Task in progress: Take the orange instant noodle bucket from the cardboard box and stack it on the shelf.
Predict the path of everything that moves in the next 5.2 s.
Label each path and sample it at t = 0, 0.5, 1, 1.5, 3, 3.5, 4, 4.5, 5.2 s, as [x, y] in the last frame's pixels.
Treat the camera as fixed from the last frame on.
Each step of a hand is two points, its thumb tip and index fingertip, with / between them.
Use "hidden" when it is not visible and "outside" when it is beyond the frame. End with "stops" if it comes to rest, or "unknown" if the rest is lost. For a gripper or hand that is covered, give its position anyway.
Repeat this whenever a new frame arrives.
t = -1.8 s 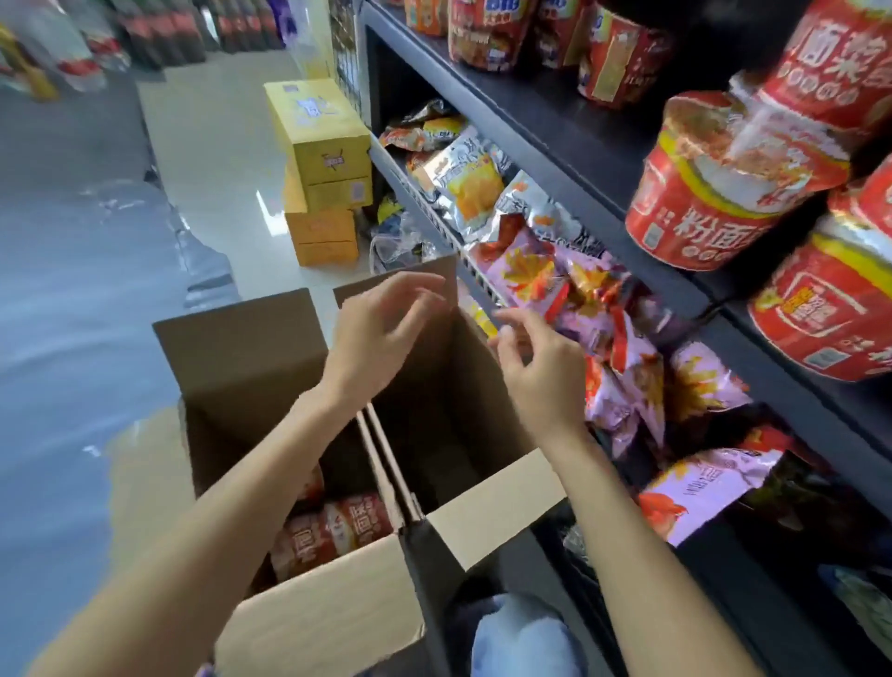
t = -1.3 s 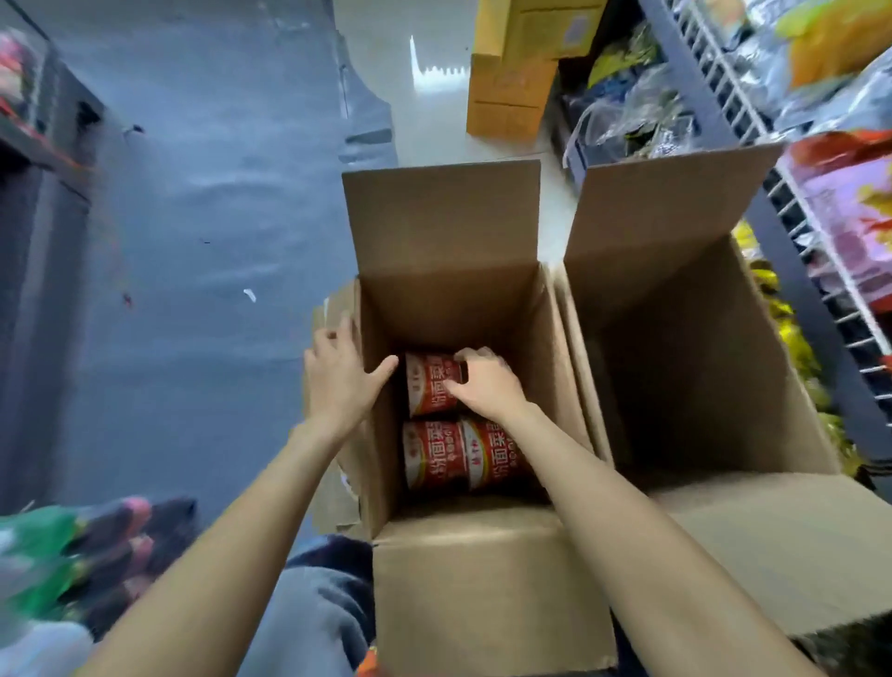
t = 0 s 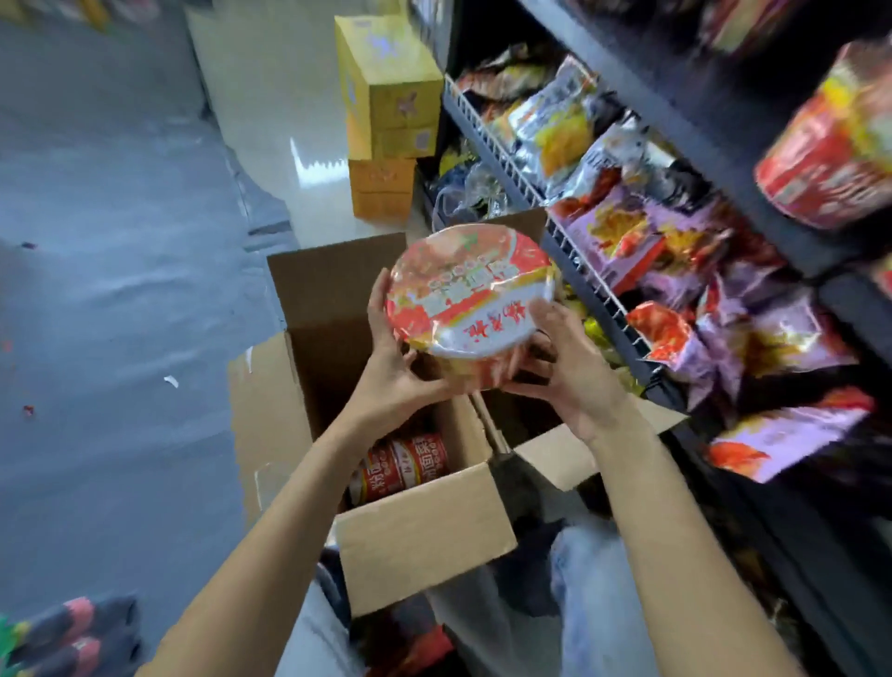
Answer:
orange instant noodle bucket: [470, 304] outside outside hidden hidden hidden outside stops
orange instant noodle bucket: [420, 459] [420, 459] [420, 459] [420, 459] [414, 432] [417, 369] [726, 443] outside [741, 29]
left hand: [479, 384]/[393, 276] outside outside [428, 306]/[433, 284] [307, 390]/[280, 352] [368, 345]/[362, 342] [712, 415]/[662, 358] outside [738, 85]/[675, 0]
right hand: [520, 302]/[525, 299] [890, 122]/outside outside [533, 331]/[516, 325] [380, 443]/[388, 407] [442, 348]/[467, 332] [825, 500]/[815, 453] outside [720, 87]/[806, 48]

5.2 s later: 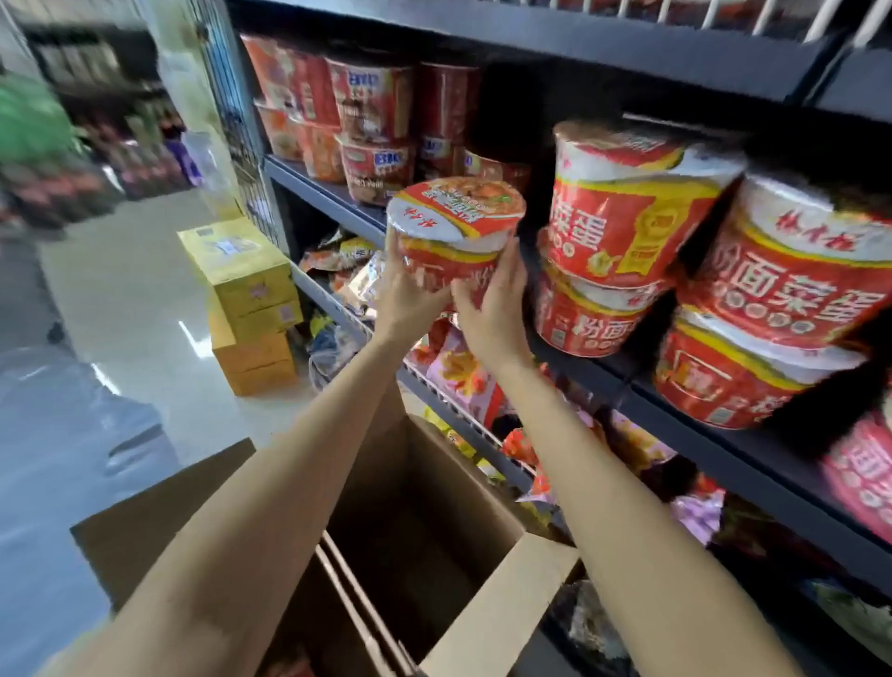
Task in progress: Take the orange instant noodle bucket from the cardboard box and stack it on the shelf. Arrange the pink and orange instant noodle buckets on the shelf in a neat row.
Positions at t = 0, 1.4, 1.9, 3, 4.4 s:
orange instant noodle bucket: [290, 664] outside [248, 649] [443, 156] hidden
left hand: [468, 277]/[402, 222] [156, 666]/[107, 634] [162, 661]/[108, 640] [482, 190]/[388, 136] outside
right hand: [457, 280]/[510, 238] outside/[264, 643] [228, 654]/[266, 590] [460, 234]/[511, 163] unknown

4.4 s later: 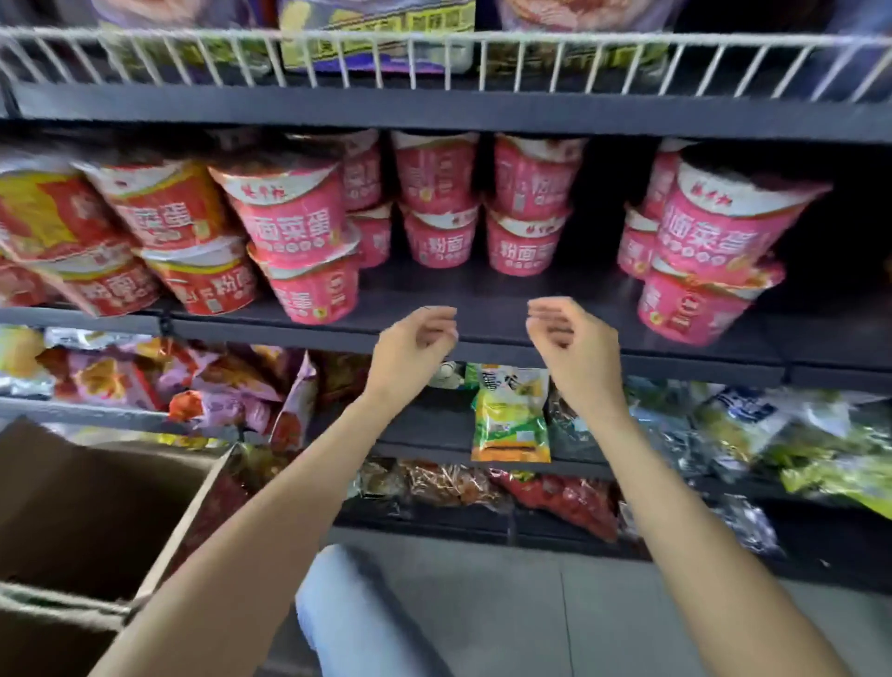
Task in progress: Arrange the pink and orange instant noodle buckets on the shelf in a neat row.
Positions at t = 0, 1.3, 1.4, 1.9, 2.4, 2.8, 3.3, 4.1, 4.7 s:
stack of two pink noodle buckets: [716, 251] [745, 247] [737, 246] [597, 238] [609, 226] stops
stack of two pink noodle buckets: [648, 212] [648, 212] [648, 212] [648, 212] [711, 202] [716, 204] [737, 207] [723, 206] [731, 203]
left hand: [452, 337]/[459, 318] [728, 266]/[672, 223] [718, 277]/[666, 231] [598, 270]/[538, 226] [724, 262]/[664, 219] [711, 261]/[662, 208] [732, 240]/[692, 188] [725, 210]/[663, 170] [746, 208]/[670, 167]
right hand: [533, 319]/[529, 308] [703, 300]/[789, 261] [698, 296]/[777, 256] [600, 271]/[642, 233] [741, 247]/[754, 215] [729, 242]/[735, 208] [726, 248]/[744, 222] [696, 260]/[737, 234] [667, 249]/[752, 224]

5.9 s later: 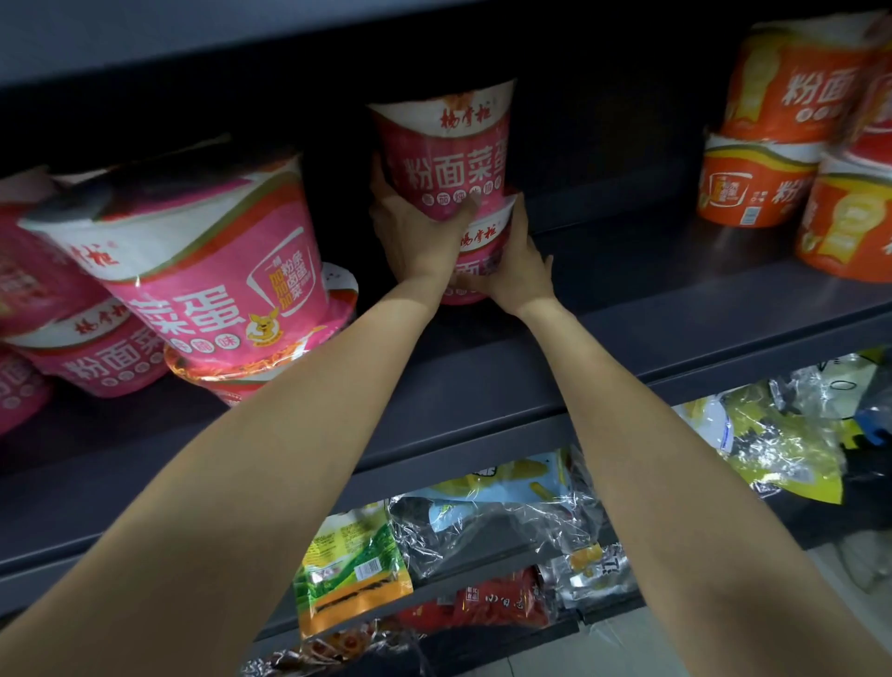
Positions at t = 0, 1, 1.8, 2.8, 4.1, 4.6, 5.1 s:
stack of two pink noodle buckets: [209, 279] [209, 279] [362, 285] [486, 250] [509, 249] [508, 248] [497, 251]
stack of two pink noodle buckets: [453, 188] [387, 192] stops
left hand: [481, 193]/[374, 161] [323, 435]/[312, 386] [394, 289]/[280, 209] [526, 249]/[385, 182] [558, 246]/[409, 183] [534, 369]/[410, 258] [534, 342]/[406, 264]
right hand: [445, 269]/[522, 191] [444, 358]/[463, 293] [349, 382]/[492, 289] [452, 343]/[606, 274] [481, 364]/[609, 263] [490, 290]/[606, 176] [466, 284]/[588, 180]

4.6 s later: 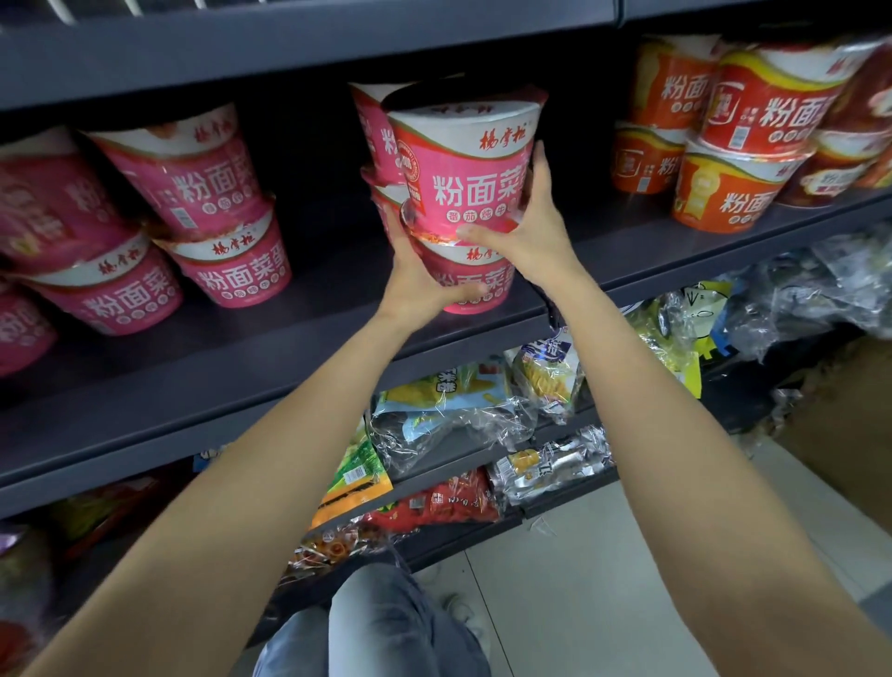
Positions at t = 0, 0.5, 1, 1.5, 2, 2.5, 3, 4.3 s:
stack of two pink noodle buckets: [206, 209] [206, 209] [206, 209] [206, 209] [186, 209] [270, 194] [285, 187] [282, 188]
left hand: [486, 289]/[391, 209] [486, 269]/[388, 214] [490, 266]/[393, 212] [361, 318]/[344, 263] [224, 275]/[149, 228] [294, 254]/[238, 198] [301, 251]/[245, 195] [314, 198]/[223, 163]
right hand: [456, 228]/[533, 149] [438, 225]/[521, 151] [447, 224]/[529, 151] [450, 256]/[461, 226] [221, 273]/[262, 204] [305, 264]/[345, 192] [302, 247]/[347, 182] [324, 255]/[354, 191]

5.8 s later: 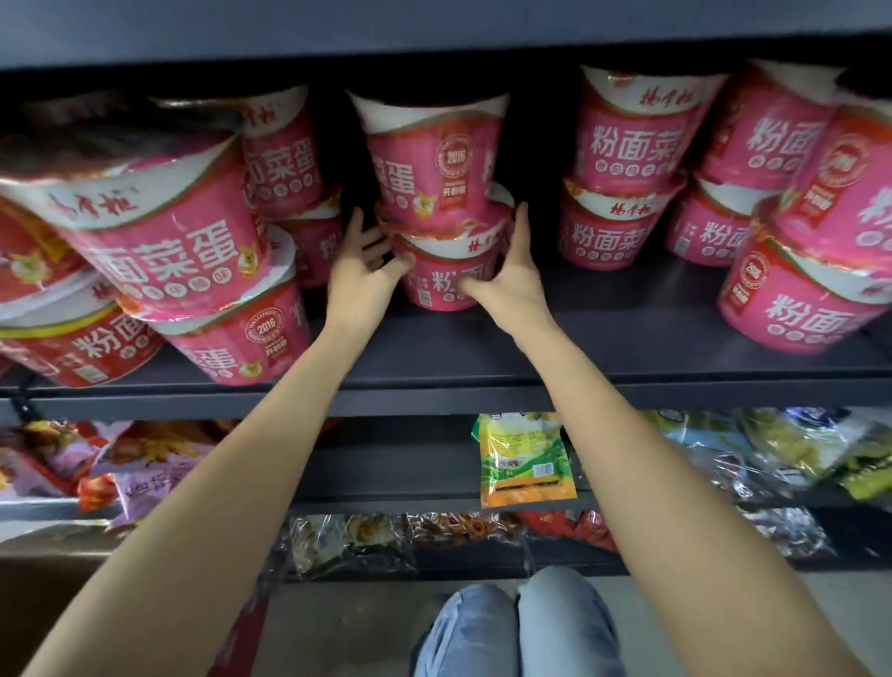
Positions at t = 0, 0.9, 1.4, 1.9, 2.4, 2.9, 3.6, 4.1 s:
stack of two pink noodle buckets: [439, 200] [670, 222] [674, 219] stops
left hand: [409, 255]/[355, 213] [663, 277]/[593, 235] [685, 249]/[624, 164] [759, 228]/[592, 156] [720, 255]/[632, 179] [749, 247]/[623, 174] [727, 253]/[628, 172] [720, 250]/[623, 170]
right hand: [451, 278]/[509, 200] [673, 305]/[754, 251] [664, 321]/[761, 259] [663, 323]/[746, 254] [663, 320]/[744, 253] [658, 318]/[745, 253] [628, 315]/[750, 265] [623, 310]/[748, 268]

